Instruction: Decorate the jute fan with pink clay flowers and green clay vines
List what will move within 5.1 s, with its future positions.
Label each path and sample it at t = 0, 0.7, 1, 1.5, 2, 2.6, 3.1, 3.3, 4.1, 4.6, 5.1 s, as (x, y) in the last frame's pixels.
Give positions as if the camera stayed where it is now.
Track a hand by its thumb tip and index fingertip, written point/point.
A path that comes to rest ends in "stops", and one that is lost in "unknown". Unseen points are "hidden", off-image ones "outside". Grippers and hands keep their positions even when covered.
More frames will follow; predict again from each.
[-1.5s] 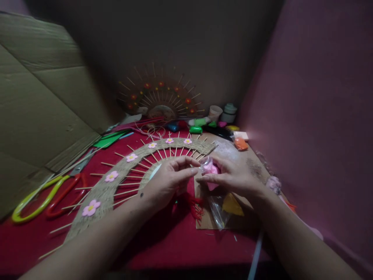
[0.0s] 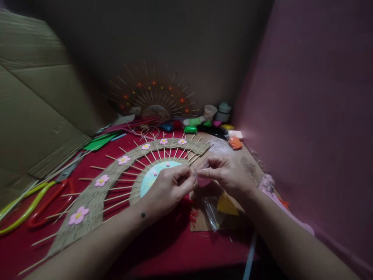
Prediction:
bag of pink clay: (203, 177) (222, 168) (217, 168) stops
bag of yellow clay: (221, 208) (221, 208) (221, 208) (214, 212) (212, 198) (213, 192) (213, 188) stops
small pink clay ball: (168, 166) (168, 166) (168, 166) (168, 166) (168, 166) (168, 166) (163, 163) (164, 154) (187, 151) (200, 141) (207, 132)
left hand: (195, 177)/(188, 188) (187, 167)/(187, 166) (173, 168)/(176, 164) (156, 163)/(159, 156) (142, 152)/(146, 149) (146, 160)/(150, 153) (137, 154)/(141, 149) (135, 153)/(139, 149) (117, 130)/(117, 127) (149, 144)/(153, 138) (164, 136)/(165, 133)
right hand: (196, 172)/(199, 174) (215, 157)/(213, 159) (216, 165)/(213, 166) (213, 204)/(205, 202) (205, 188)/(206, 192) (188, 170)/(182, 176) (170, 163)/(166, 168) (167, 155)/(167, 161) (186, 149)/(190, 154) (199, 143)/(199, 138) (209, 133)/(211, 129)

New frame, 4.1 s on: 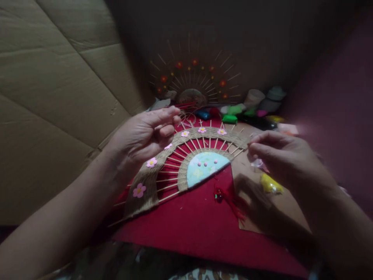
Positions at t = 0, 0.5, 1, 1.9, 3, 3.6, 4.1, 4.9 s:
small pink clay ball: (249, 145) (267, 136) (276, 125) (242, 127) (233, 134) (235, 131) (235, 132) (235, 134)
small pink clay ball: hidden hidden hidden hidden hidden hidden (203, 132) (238, 135)
left hand: (174, 114)/(178, 112) (199, 132)/(206, 126) (210, 124)/(213, 121) (195, 119)/(197, 117) (196, 124)/(198, 122) (198, 124)/(202, 123) (204, 120)/(213, 123) (205, 123)/(209, 129)
right hand: (248, 143)/(251, 149) (267, 138)/(264, 131) (277, 126)/(281, 121) (243, 129)/(242, 128) (239, 136)/(232, 140) (241, 132)/(234, 134) (206, 132)/(206, 137) (238, 136)/(237, 138)

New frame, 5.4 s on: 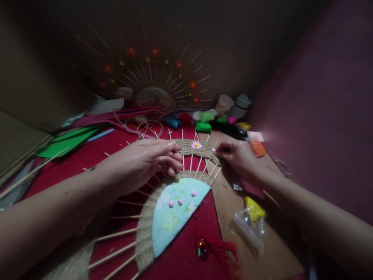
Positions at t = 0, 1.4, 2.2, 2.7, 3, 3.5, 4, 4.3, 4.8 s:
small pink clay ball: (194, 194) (194, 194) (195, 193) (224, 149) (218, 150) stops
left hand: (178, 145)/(184, 152) (180, 145)/(185, 153) (182, 149)/(187, 156) (182, 149)/(186, 155) (180, 150)/(184, 154) (180, 151)/(184, 155) (182, 150)/(184, 156) (181, 151)/(184, 156) (184, 159)/(185, 161)
right hand: (217, 152)/(216, 155) (219, 151)/(217, 155) (199, 190)/(194, 192) (225, 152)/(222, 153) (222, 150)/(219, 153) (222, 152)/(216, 157) (225, 150)/(217, 153) (226, 151)/(221, 154) (179, 202)/(183, 207)

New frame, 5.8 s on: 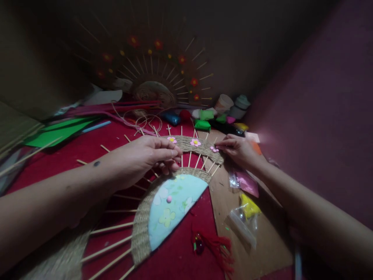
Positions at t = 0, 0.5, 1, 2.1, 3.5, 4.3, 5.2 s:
small pink clay ball: (169, 200) (169, 200) (169, 200) (169, 200) (169, 200) (197, 158) (212, 146)
left hand: (184, 153)/(183, 158) (184, 153)/(183, 158) (184, 154)/(182, 158) (184, 154)/(182, 158) (183, 155)/(181, 160) (183, 153)/(183, 156) (174, 142)/(174, 144)
right hand: (219, 146)/(214, 148) (223, 148)/(211, 148) (222, 151)/(211, 151) (219, 146)/(212, 149) (225, 143)/(222, 142) (199, 160)/(197, 166) (215, 145)/(211, 148)

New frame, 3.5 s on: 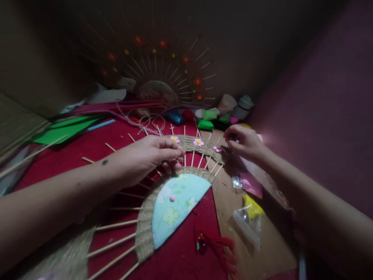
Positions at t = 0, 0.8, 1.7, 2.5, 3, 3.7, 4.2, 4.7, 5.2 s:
jute fan with pink flowers: (148, 190) (148, 190) (148, 190) (148, 190) (156, 176) (152, 175) (191, 194) (199, 184) (206, 186)
small pink clay ball: (173, 198) (201, 158) (216, 146) (218, 145) hidden hidden hidden hidden hidden
left hand: (187, 154)/(185, 158) (187, 152)/(187, 155) (179, 141)/(179, 142) (180, 142)/(180, 142) unknown
right hand: (230, 142)/(226, 142) (204, 159)/(201, 165) (219, 145)/(215, 148) (235, 144)/(230, 141) (232, 143)/(238, 142) (237, 141)/(237, 133) (253, 151)/(253, 142) (255, 151)/(263, 153) (257, 150)/(263, 151)

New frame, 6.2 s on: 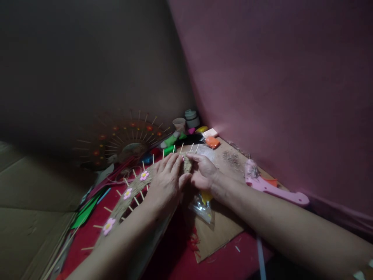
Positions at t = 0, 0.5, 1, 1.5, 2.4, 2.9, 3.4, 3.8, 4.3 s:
jute fan with pink flowers: (139, 205) (138, 205) (138, 205) (139, 205) (139, 205) (137, 208) (135, 209) (140, 213) (139, 212)
left hand: (186, 173)/(183, 158) (184, 171)/(180, 150) (185, 170)/(182, 158) (191, 175)/(188, 158) (185, 171)/(181, 153) (190, 178)/(183, 153) (173, 166)/(171, 151) (174, 163)/(177, 164) (176, 165)/(179, 166)
right hand: (182, 156)/(181, 154) (184, 155)/(184, 155) (184, 156)/(183, 155) (184, 155)/(183, 156) (182, 166)/(184, 160) (181, 160)/(184, 160) unknown

